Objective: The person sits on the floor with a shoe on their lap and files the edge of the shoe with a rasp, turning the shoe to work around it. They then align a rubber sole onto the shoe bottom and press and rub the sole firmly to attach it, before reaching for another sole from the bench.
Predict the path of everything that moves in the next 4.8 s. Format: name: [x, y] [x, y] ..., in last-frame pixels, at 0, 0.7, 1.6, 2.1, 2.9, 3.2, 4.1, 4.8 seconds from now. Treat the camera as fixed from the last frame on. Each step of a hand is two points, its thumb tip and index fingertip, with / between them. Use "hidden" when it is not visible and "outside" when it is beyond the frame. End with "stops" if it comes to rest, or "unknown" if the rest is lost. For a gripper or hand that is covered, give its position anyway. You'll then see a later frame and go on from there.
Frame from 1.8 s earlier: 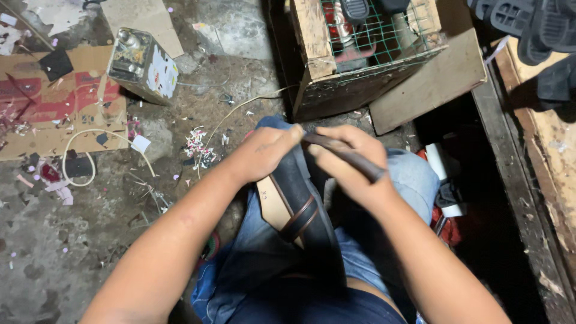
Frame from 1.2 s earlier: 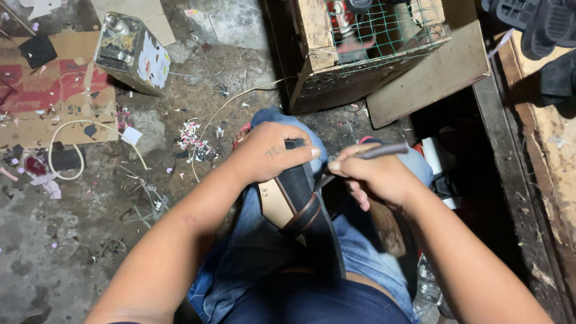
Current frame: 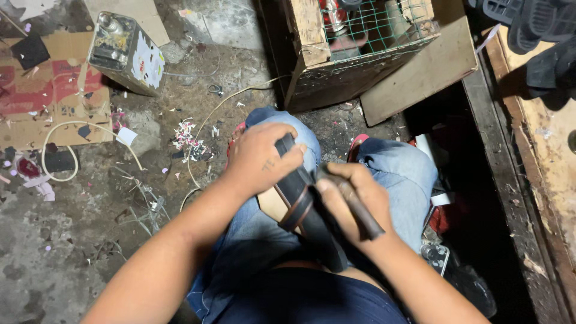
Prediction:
black strap shoe with brown trim on wooden last: [301, 205] [300, 222] [306, 227] [311, 227] [317, 225] [322, 226] [314, 226] [338, 238]
cobbler's hammer with wooden handle: [353, 205] hidden [404, 273] stops
left hand: [302, 152]/[292, 137] [330, 153]/[317, 128] [336, 158]/[325, 135] [334, 158]/[332, 137] [342, 154]/[342, 135] [334, 163]/[335, 137] [333, 161]/[328, 135] [366, 224]/[364, 148]
right hand: [324, 189]/[334, 171] [363, 233]/[362, 211] [459, 221]/[446, 231] [340, 242]/[346, 196] [350, 224]/[344, 183] [353, 193]/[349, 168] [348, 205]/[346, 190] [374, 207]/[395, 152]

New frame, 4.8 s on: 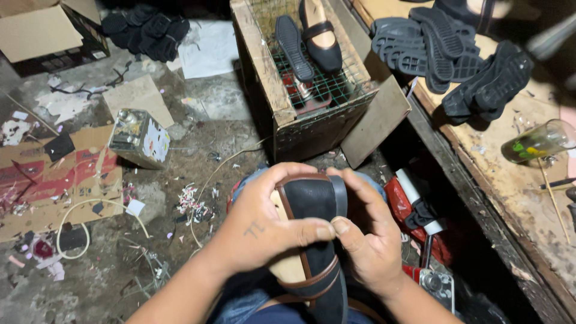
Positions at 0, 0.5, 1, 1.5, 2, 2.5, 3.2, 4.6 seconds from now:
black strap shoe with brown trim on wooden last: [311, 252] [317, 224] [289, 212] [308, 220] [310, 233] [312, 239] [305, 211] [304, 240]
cobbler's hammer with wooden handle: [372, 276] [372, 276] [363, 254] [414, 243] [396, 257] [390, 268] [374, 251] [394, 254]
left hand: [324, 232]/[319, 176] [336, 259]/[324, 187] [301, 236]/[295, 184] [317, 244]/[315, 195] [316, 253]/[320, 211] [322, 256]/[327, 215] [312, 228]/[318, 193] [312, 256]/[322, 221]
right hand: [338, 223]/[346, 176] [370, 168]/[361, 162] [355, 275]/[374, 249] [376, 247]/[373, 218] [350, 254]/[345, 226] [345, 255]/[344, 232] [345, 242]/[337, 208] [346, 257]/[343, 234]

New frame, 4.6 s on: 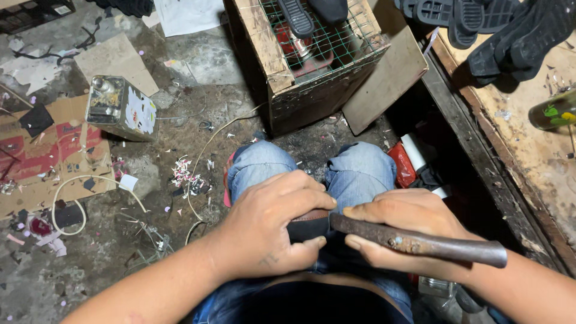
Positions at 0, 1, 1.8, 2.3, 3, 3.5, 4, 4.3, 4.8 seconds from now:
black strap shoe with brown trim on wooden last: [309, 227] [278, 221] [274, 218] [268, 213] [267, 211] [274, 209] [262, 205] [282, 216] [286, 198]
cobbler's hammer with wooden handle: [409, 243] [361, 206] [328, 184] [329, 217] [324, 228] [341, 221] [369, 229] [387, 256] [387, 256]
left hand: [318, 244]/[328, 207] [287, 193]/[302, 177] [287, 164]/[292, 154] [279, 162]/[277, 153] [281, 163]/[277, 152] [275, 167]/[277, 140] [238, 162]/[243, 124] [264, 174]/[255, 126] [299, 217]/[273, 150]
right hand: [354, 243]/[352, 218] [324, 210]/[323, 193] [302, 188]/[300, 176] [299, 213]/[298, 204] [310, 220]/[299, 199] [320, 211]/[318, 196] [369, 246]/[381, 226] [348, 236]/[353, 197] [328, 222]/[341, 198]

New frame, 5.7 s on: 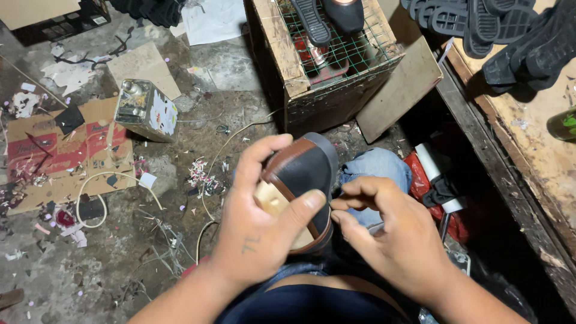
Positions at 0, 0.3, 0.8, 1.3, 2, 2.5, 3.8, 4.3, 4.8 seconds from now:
black strap shoe with brown trim on wooden last: [300, 189] [309, 193] [299, 207] [301, 197] [303, 198] [300, 218] [319, 195] [316, 194] [308, 170]
left hand: [315, 203]/[284, 143] [327, 218]/[298, 159] [289, 183]/[270, 139] [300, 187]/[273, 139] [319, 217]/[284, 161] [282, 166]/[282, 131] [317, 224]/[320, 156] [319, 227]/[330, 184] [276, 206]/[228, 125]
right hand: [339, 217]/[353, 187] [329, 217]/[349, 192] [511, 155]/[529, 150] [370, 216]/[385, 189] [355, 198]/[377, 190] [400, 184]/[397, 172] [368, 188]/[339, 173] [368, 182]/[321, 171] [373, 217]/[341, 175]

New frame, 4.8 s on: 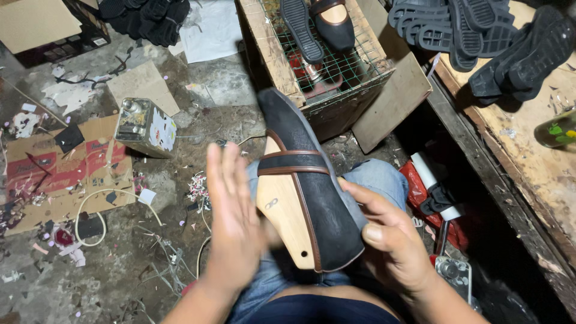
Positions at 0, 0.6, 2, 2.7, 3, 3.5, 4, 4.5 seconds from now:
black strap shoe with brown trim on wooden last: [306, 184] [282, 191] [312, 213] [308, 243] [307, 245] [306, 247] [308, 243] [304, 241]
left hand: [275, 223]/[227, 144] [282, 214]/[291, 183] [319, 247]/[313, 188] [299, 193]/[295, 161] [298, 172]/[314, 180] [290, 168]/[305, 180] [298, 166]/[304, 179] [286, 164]/[298, 176]
right hand: [371, 230]/[338, 188] [363, 233]/[332, 199] [348, 225]/[341, 203] [333, 211]/[313, 182] [341, 228]/[326, 192] [341, 232]/[326, 204] [336, 213]/[326, 198] [336, 216]/[326, 199]

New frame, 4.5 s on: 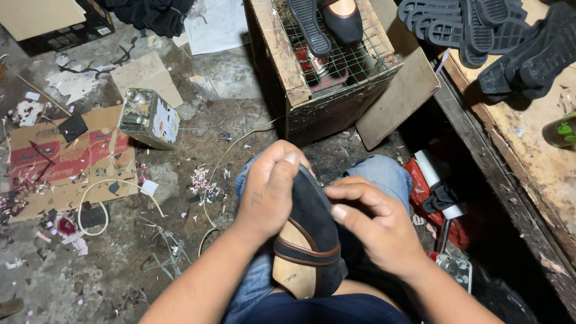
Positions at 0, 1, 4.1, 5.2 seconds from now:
left hand: [292, 156]/[303, 169] [296, 144]/[314, 162] [338, 176]/[339, 175] [355, 160]/[359, 164]
right hand: [340, 210]/[330, 193] [335, 215]/[331, 183] outside [338, 22]/[358, 13]

